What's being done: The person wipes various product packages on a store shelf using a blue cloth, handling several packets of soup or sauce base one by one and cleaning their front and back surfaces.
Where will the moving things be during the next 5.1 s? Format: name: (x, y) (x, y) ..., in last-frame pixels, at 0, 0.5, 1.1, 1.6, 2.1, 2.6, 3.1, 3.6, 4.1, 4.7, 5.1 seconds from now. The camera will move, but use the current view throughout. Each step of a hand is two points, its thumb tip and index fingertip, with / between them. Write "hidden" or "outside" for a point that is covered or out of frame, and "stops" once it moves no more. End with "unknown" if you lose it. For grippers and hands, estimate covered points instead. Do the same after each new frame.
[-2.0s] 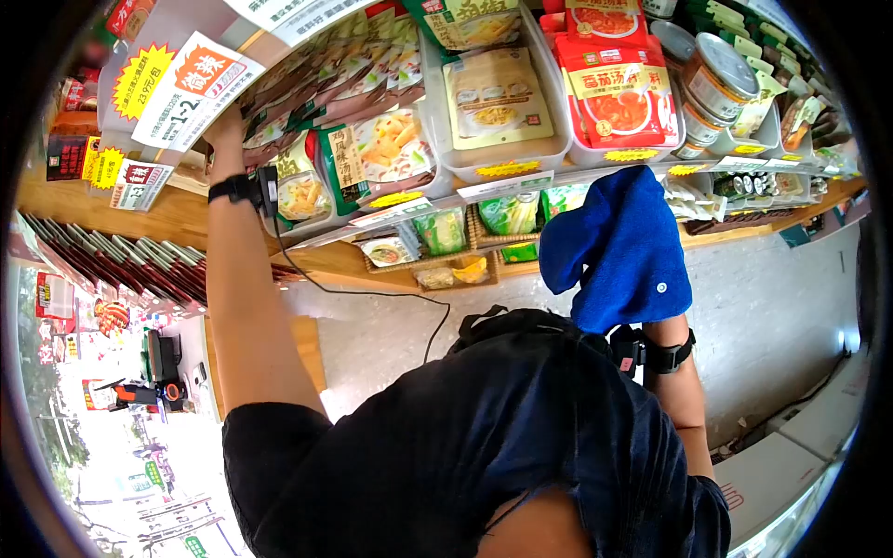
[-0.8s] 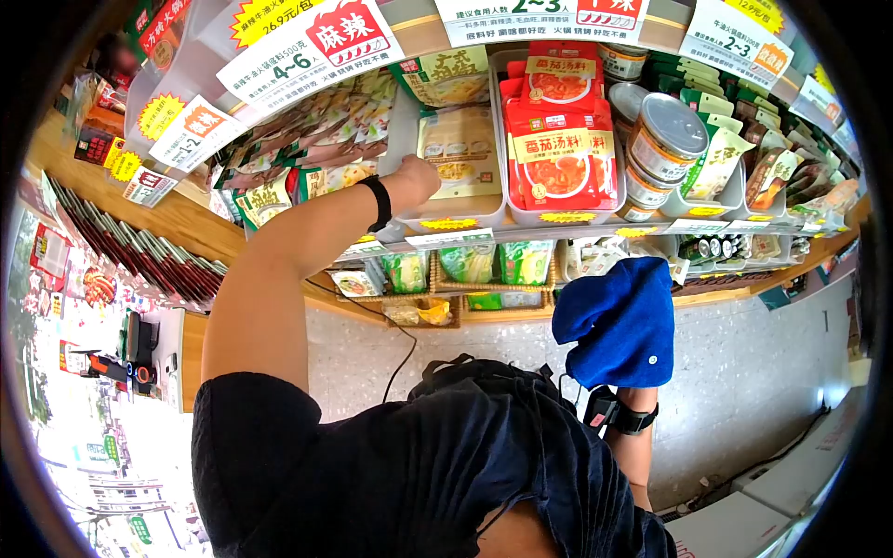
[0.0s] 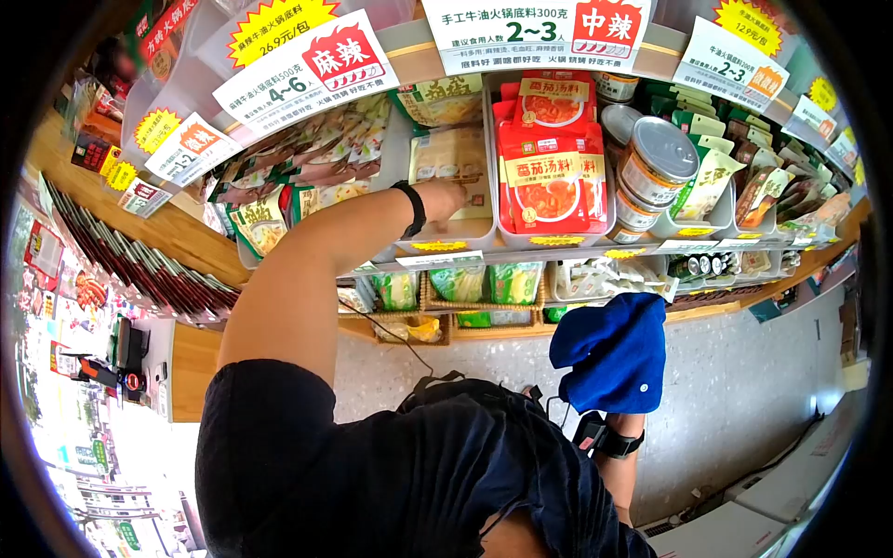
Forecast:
blue cloth: (611, 353) (613, 355) (613, 349) (600, 271) (559, 298) (598, 245) (492, 284) (559, 312) (522, 340) (398, 293) (412, 290)
cream and green soup base packet: (451, 172) (449, 170) (436, 132) (448, 217) (487, 239) (459, 241) (435, 203) (453, 236) (406, 207) (355, 228) (344, 227)
left hand: (440, 230)/(461, 197) (451, 217)/(457, 206) (447, 131)/(450, 126) (397, 209)/(419, 179) (369, 275)/(382, 156) (411, 252)/(462, 244) (350, 193)/(424, 165) (379, 212)/(433, 197) (425, 288)/(356, 215) (361, 280)/(413, 241) (353, 291)/(394, 240)
right hand: (607, 353)/(625, 331) (606, 356)/(625, 333) (601, 345)/(620, 317) (538, 300)/(554, 258) (532, 274)/(550, 245) (539, 239)/(541, 211) (457, 268)/(460, 221) (513, 310)/(520, 268) (478, 334)/(475, 298) (381, 308)/(368, 259) (380, 285)/(384, 219)

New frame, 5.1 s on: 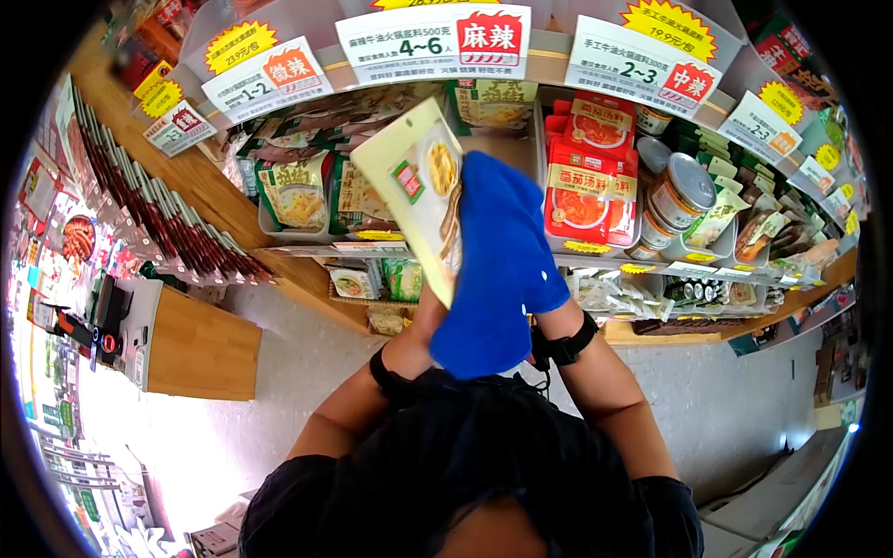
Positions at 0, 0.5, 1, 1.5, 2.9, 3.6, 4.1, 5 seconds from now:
blue cloth: (494, 265) (520, 334) (536, 320) (511, 310) (568, 321) (580, 330) (576, 319) (631, 340)
cream and green soup base packet: (426, 195) (522, 216) (493, 234) (475, 222) hidden hidden hidden hidden
left hand: (458, 253)/(485, 215) (515, 247)/(496, 184) (493, 246)/(482, 198) (485, 241)/(475, 201) (275, 91)/(287, 82) (305, 89)/(306, 96) (302, 98)/(296, 114) (476, 77)/(476, 52)
right hand: (463, 256)/(475, 194) (465, 322)/(492, 238) (488, 345)/(530, 225) (484, 294)/(488, 266) (541, 297)/(541, 295) (561, 313)/(570, 309) (555, 302)/(566, 293) (615, 327)/(634, 304)

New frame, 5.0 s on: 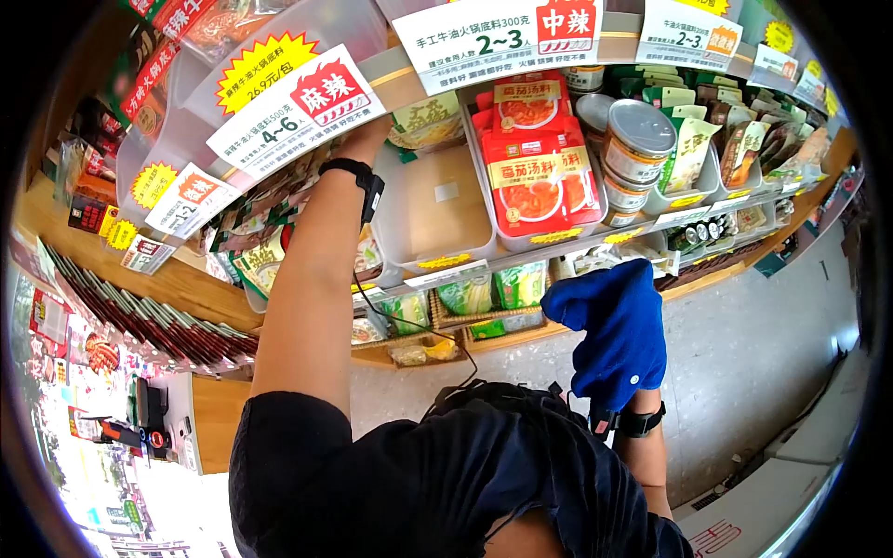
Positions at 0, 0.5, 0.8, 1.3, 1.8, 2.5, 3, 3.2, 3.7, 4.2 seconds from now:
blue cloth: (611, 331) (583, 306) (561, 277) (505, 329) (512, 300) (450, 317) (454, 358) (464, 358) (465, 362) (434, 395)
cream and green soup base packet: (426, 123) (413, 177) (438, 233) (433, 265) (441, 276) (365, 278) (333, 334) (322, 349) (295, 332) (336, 312)
left hand: (389, 106)/(380, 81) (374, 151)/(364, 140) (361, 231)/(356, 221) (351, 234)/(342, 231) (399, 321)/(416, 287) (367, 333)/(411, 292) (268, 367)/(307, 316) (274, 376)/(300, 337) (274, 386)/(273, 364) (309, 361)/(257, 336)
right hand: (591, 321)/(604, 291) (561, 299)/(565, 250) (528, 261)/(539, 222) (466, 327)/(460, 287) (493, 268)/(494, 248) (428, 338)/(409, 302) (414, 322)/(409, 287) (431, 330)/(429, 291) (432, 353)/(430, 305) (385, 375)/(378, 321)

